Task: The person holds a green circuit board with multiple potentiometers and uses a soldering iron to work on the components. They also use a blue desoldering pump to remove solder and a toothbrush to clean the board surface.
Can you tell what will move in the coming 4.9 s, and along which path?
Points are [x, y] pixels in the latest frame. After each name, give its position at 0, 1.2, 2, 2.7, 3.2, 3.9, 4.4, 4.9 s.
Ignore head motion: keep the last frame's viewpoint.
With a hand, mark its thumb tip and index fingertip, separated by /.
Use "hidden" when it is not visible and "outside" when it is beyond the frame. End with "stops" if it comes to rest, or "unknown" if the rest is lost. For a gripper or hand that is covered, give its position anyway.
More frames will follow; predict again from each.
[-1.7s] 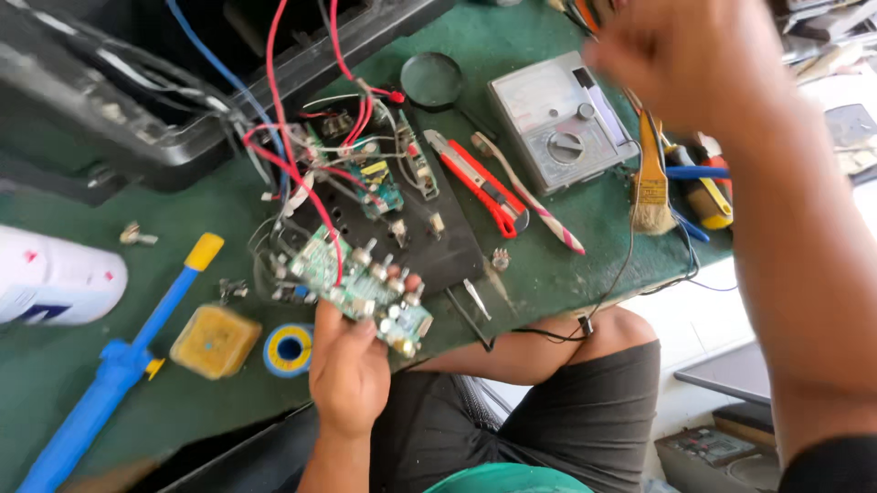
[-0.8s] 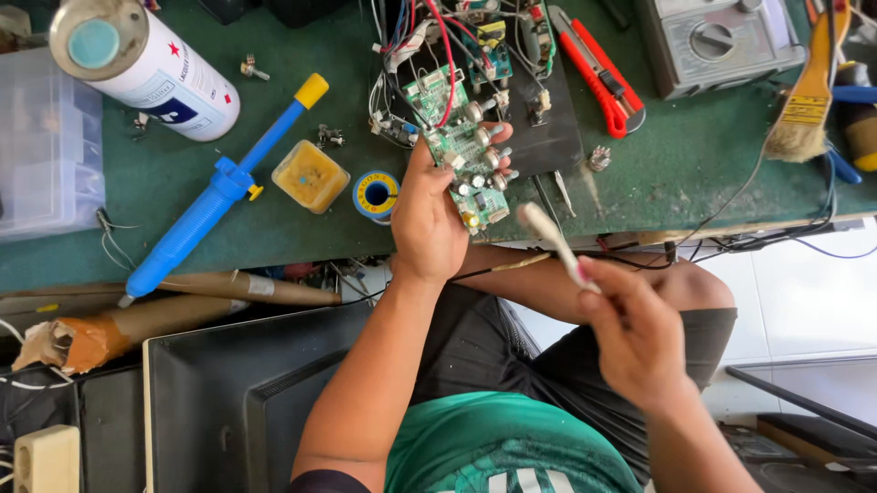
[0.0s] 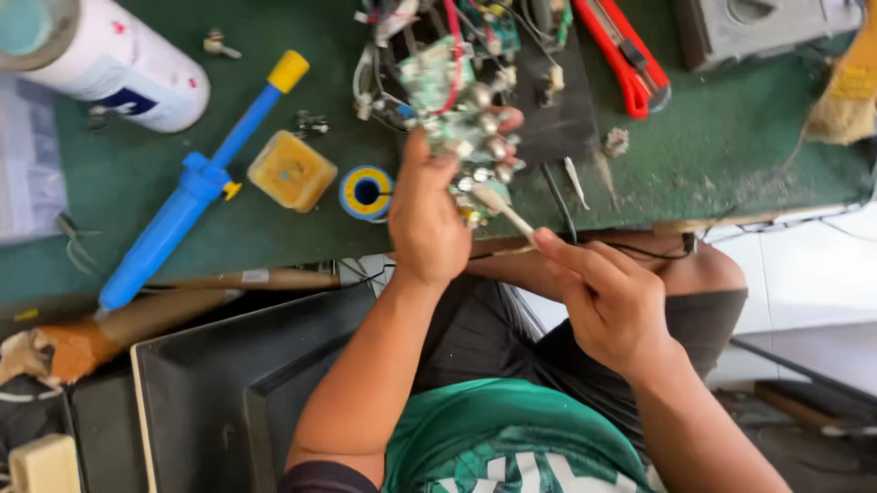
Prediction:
green circuit board with potentiometers: [456, 131] [434, 147] [438, 153] [439, 148] [441, 138] [441, 150] [436, 148] [434, 152]
white and pink toothbrush: [532, 237] [535, 254] [558, 252] [533, 248] [545, 225] [674, 241] [558, 300] [559, 300]
left hand: [443, 155]/[464, 94] [429, 161]/[438, 111] [435, 176]/[429, 109] [438, 166]/[441, 114] [437, 166]/[431, 108] [439, 185]/[430, 115] [469, 188]/[404, 106] [469, 187]/[400, 110]
right hand: [567, 269]/[547, 244] [561, 284]/[546, 258] [570, 283]/[576, 255] [552, 268]/[552, 241] [559, 257]/[558, 232] [663, 264]/[675, 244] [563, 315]/[551, 291] [549, 316]/[546, 311]

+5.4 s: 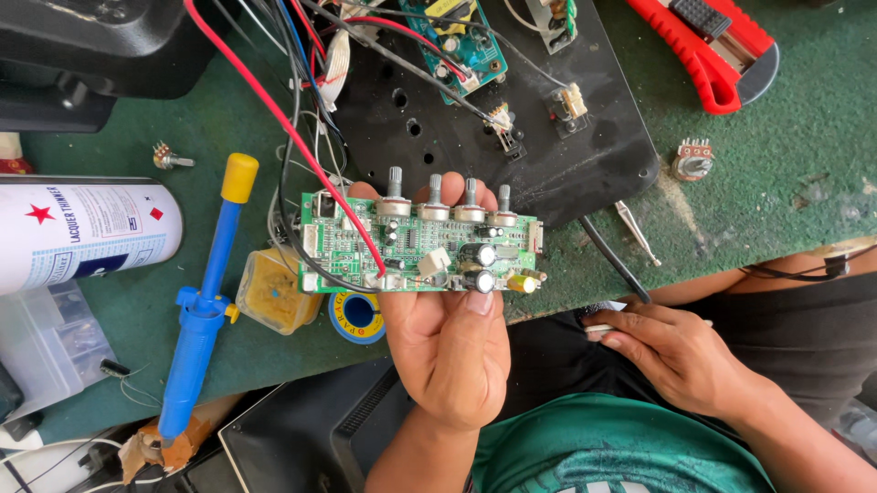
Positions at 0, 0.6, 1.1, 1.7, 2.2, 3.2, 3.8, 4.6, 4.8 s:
green circuit board with potentiometers: [421, 246] [427, 245] [429, 247] [422, 239] [448, 229] [492, 257] [475, 255] [472, 269] [481, 263]
white and pink toothbrush: [603, 329] [701, 344] [649, 299] [567, 304] [571, 301] [622, 328] [600, 329] [578, 346] [575, 342]
left hand: [477, 292]/[369, 203] [469, 304]/[380, 195] [475, 300]/[379, 193] [473, 293]/[421, 198] [491, 295]/[460, 193] [484, 318]/[524, 218] [460, 294]/[507, 216] [459, 307]/[507, 231] [460, 306]/[504, 221]
right hand: [614, 344]/[589, 323] [703, 360]/[699, 328] [659, 308]/[663, 298] [602, 319]/[572, 300] [612, 336]/[587, 309] [684, 325]/[631, 317] [626, 338]/[607, 331] [601, 355]/[597, 354] [603, 353]/[597, 349]

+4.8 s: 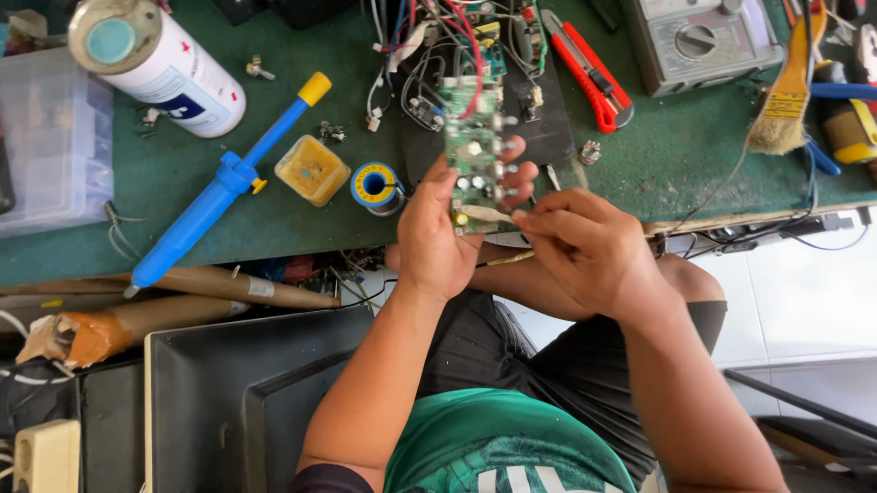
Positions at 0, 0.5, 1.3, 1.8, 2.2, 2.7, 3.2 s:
green circuit board with potentiometers: [474, 155] [441, 140] [453, 145] [446, 135] [445, 136] [445, 153] [443, 165]
white and pink toothbrush: [515, 220] [508, 234] [524, 232] [534, 200] [572, 191] [556, 188] [561, 195]
left hand: [456, 174]/[491, 138] [441, 167]/[455, 112] [453, 174]/[457, 117] [451, 170]/[441, 118] [465, 164]/[426, 116] [472, 172]/[425, 130] [480, 188]/[425, 136]
right hand: [530, 230]/[527, 226] [518, 243]/[514, 234] [538, 243]/[527, 244] [538, 219]/[539, 224] [540, 225]/[565, 178] [513, 216]/[522, 177] [512, 216]/[522, 174]

